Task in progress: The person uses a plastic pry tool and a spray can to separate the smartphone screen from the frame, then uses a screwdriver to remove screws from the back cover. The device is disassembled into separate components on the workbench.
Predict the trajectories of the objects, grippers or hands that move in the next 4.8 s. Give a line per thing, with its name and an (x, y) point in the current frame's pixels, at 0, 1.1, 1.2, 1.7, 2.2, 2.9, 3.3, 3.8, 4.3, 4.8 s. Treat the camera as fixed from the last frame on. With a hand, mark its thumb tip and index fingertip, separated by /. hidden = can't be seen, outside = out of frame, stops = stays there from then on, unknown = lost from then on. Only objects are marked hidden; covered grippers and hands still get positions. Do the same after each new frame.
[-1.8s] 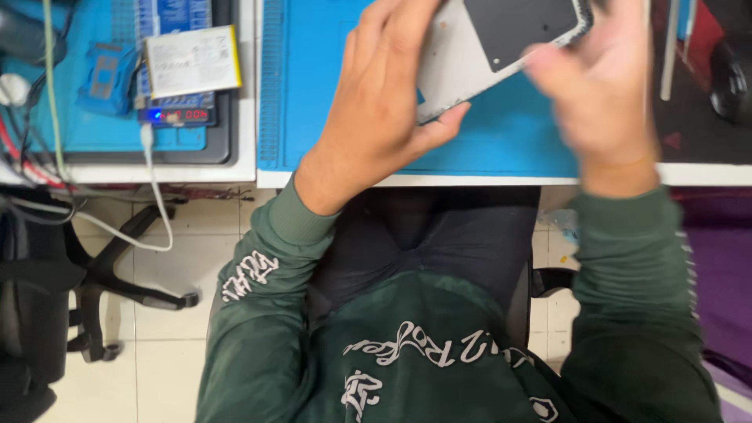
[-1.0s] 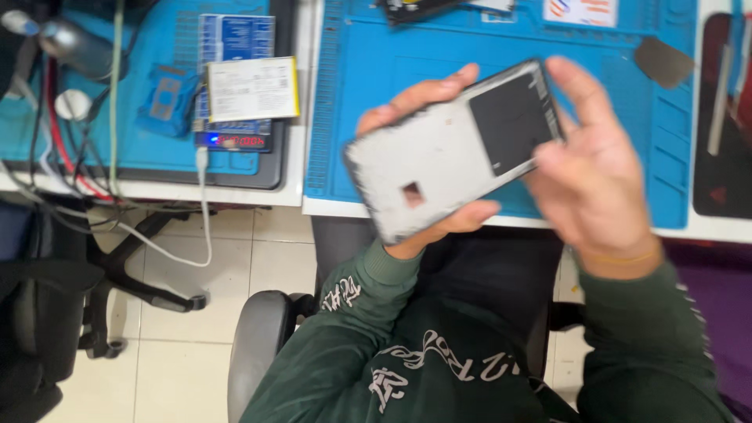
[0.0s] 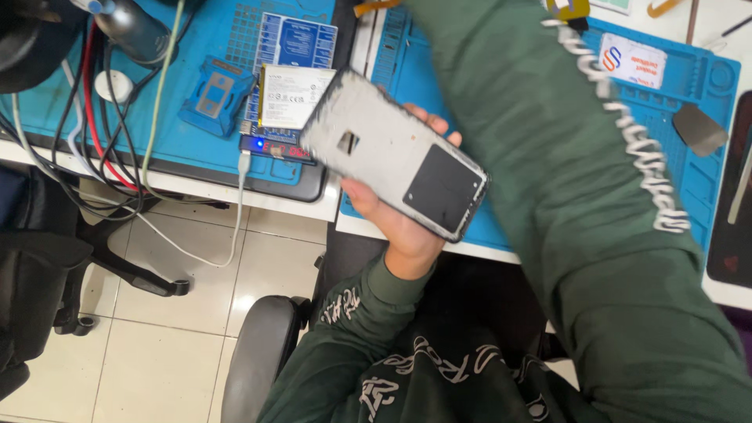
gray and black smartphone frame: (395, 154) (479, 177) (476, 182) (463, 192) (455, 195) (456, 195) (455, 201) (464, 211) (461, 203) (452, 195)
blue rotary tool with metal rod: hidden (563, 335) (547, 335) (537, 326) (534, 324) (528, 319) (526, 317) (538, 316) (544, 315) (542, 321)
left hand: (338, 180)/(398, 107) (494, 220)/(502, 139) (491, 221)/(497, 147) (484, 222)/(488, 153) (452, 230)/(477, 162) (453, 236)/(475, 167) (455, 248)/(472, 174) (466, 254)/(486, 174) (452, 241)/(483, 169) (441, 236)/(481, 162)

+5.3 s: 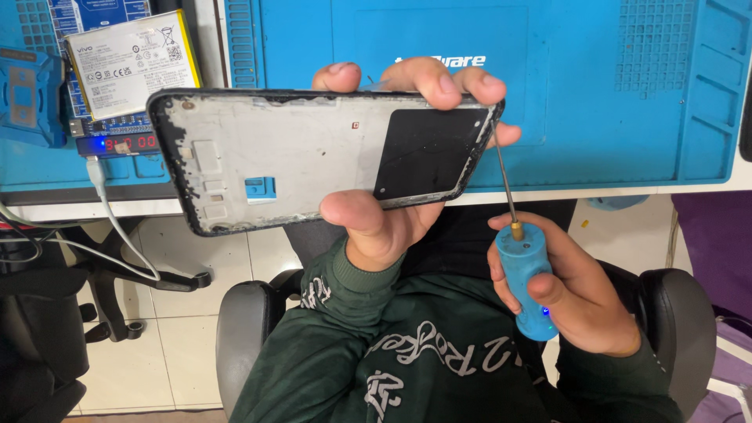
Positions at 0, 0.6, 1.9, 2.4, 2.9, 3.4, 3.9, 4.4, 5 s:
gray and black smartphone frame: (329, 157) (328, 140) (397, 91) (406, 91) (408, 92) (395, 96) (394, 95) (405, 95) (416, 102)
blue rotary tool with metal rod: (525, 267) (541, 258) (574, 251) (569, 246) (565, 240) (563, 252) (563, 252) (563, 241) (564, 233)
left hand: (333, 218)/(360, 95) (317, 198)/(366, 88) (291, 96)/(454, 69) (305, 95)/(452, 65) (304, 93)/(451, 67) (290, 100)/(444, 66) (290, 97)/(449, 69) (303, 100)/(453, 71) (314, 99)/(464, 78)
right hand: (543, 278)/(492, 224) (546, 272)/(511, 214) (559, 276)/(549, 213) (554, 273)/(541, 211) (550, 266)/(537, 203) (552, 277)/(539, 215) (553, 278)/(539, 216) (553, 266)/(537, 199) (556, 254)/(540, 189)

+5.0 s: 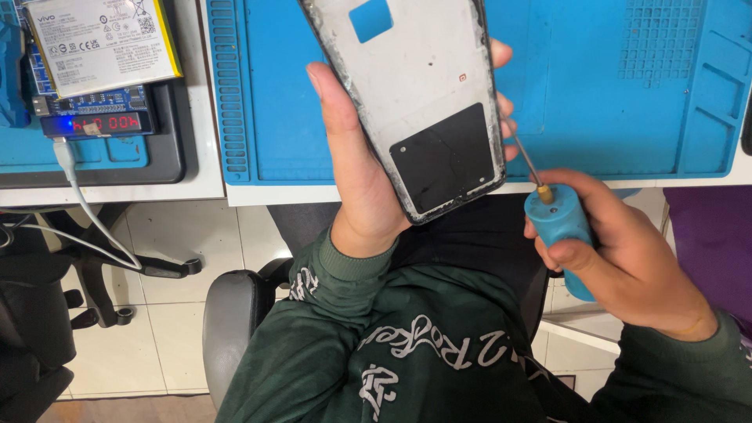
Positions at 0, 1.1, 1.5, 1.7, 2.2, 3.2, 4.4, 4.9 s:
gray and black smartphone frame: (409, 85) (418, 96) (427, 100) (430, 105) (434, 113) (436, 119) (415, 113) (434, 115)
blue rotary tool with metal rod: (559, 226) (549, 238) (549, 233) (548, 230) (540, 225) (536, 209) (523, 228) (534, 208)
left hand: (299, 80)/(461, 60) (309, 79)/(461, 47) (332, 76)/(460, 60) (339, 81)/(462, 46) (328, 102)/(477, 60) (341, 105)/(476, 69) (314, 102)/(450, 54) (345, 99)/(474, 66)
right hand: (550, 248)/(536, 180) (549, 262)/(524, 194) (549, 249)/(521, 186) (549, 247)/(521, 183) (543, 243)/(519, 174) (534, 230)/(513, 158) (519, 246)/(503, 179) (528, 227)/(511, 159)

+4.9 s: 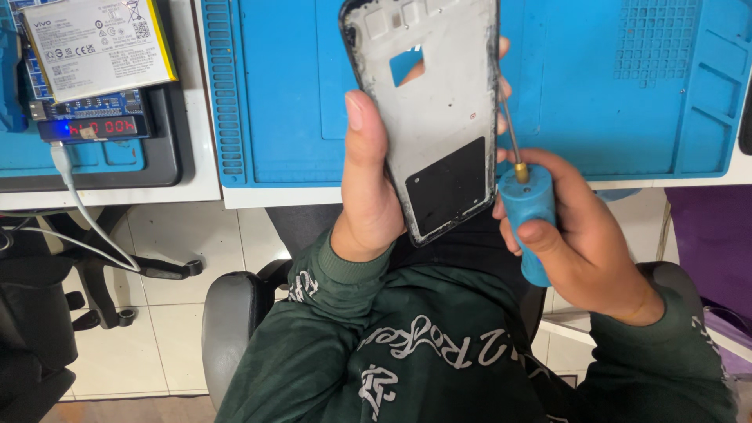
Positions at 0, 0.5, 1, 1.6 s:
gray and black smartphone frame: (428, 118) (438, 130) (439, 140) (437, 151)
blue rotary tool with metal rod: (530, 209) (541, 213) (550, 216) (557, 217)
left hand: (337, 103)/(468, 68) (349, 100)/(478, 76) (345, 110)/(491, 67) (343, 113)/(492, 95)
right hand: (524, 228)/(507, 160) (536, 233)/(522, 160) (542, 239)/(531, 164) (547, 239)/(540, 162)

